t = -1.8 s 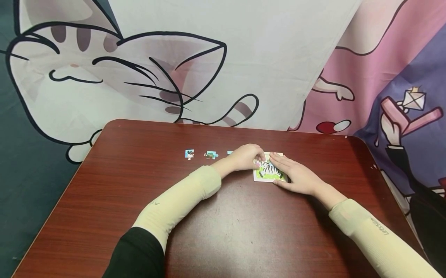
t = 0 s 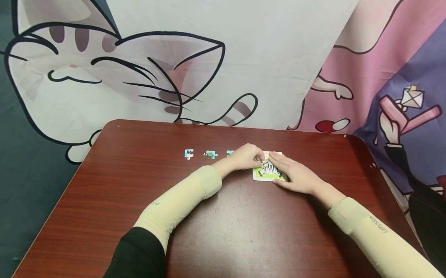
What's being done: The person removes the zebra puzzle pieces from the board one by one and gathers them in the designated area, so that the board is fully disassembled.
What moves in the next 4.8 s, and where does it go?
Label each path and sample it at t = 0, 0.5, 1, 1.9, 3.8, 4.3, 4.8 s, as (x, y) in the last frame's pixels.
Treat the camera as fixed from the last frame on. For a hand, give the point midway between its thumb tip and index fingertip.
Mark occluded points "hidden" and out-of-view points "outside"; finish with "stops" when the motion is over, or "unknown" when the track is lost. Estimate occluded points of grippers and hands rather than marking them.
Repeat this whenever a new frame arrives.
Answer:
pink and green zebra puzzle piece: (260, 165) (260, 165) (260, 165) (231, 167) (188, 172) stops
left hand: (262, 164) (262, 163) (262, 163) (231, 165) (187, 169) (191, 165) (220, 162)

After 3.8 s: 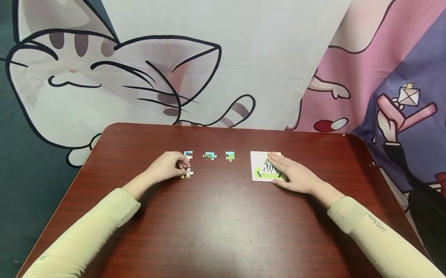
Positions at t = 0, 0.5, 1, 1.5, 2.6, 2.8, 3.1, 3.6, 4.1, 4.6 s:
left hand: (186, 171) (190, 167) (218, 163) (243, 162) (265, 160) stops

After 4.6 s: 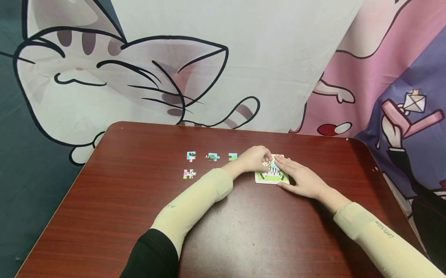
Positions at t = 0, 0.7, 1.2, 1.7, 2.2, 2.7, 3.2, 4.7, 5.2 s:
striped zebra body puzzle piece: (273, 168) (273, 169) (262, 168) (238, 168) (217, 173) (213, 175) stops
left hand: (270, 165) (272, 161) (262, 160) (238, 161) (216, 165) (212, 168) (211, 168) (233, 160) (250, 160)

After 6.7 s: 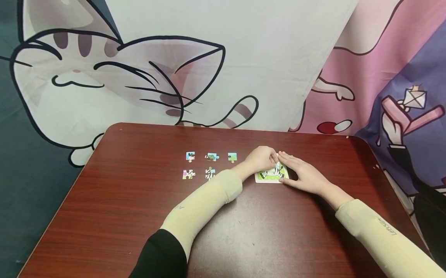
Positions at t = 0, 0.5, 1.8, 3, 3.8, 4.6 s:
green zebra tail puzzle piece: (280, 168) (280, 168) (280, 167) (282, 168) (280, 168) (265, 169)
left hand: (276, 164) (276, 165) (276, 165) (278, 167) (278, 167) (262, 166)

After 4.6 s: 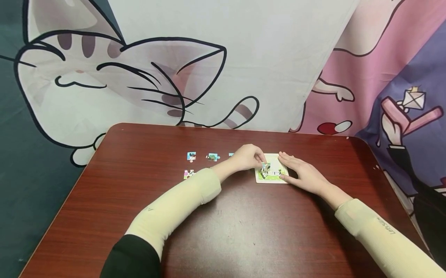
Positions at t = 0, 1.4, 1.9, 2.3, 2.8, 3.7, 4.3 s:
green zebra tail puzzle piece: (266, 169) (235, 177) stops
left hand: (263, 166) (231, 174) (231, 174) (231, 174) (237, 168) (261, 169) (264, 173)

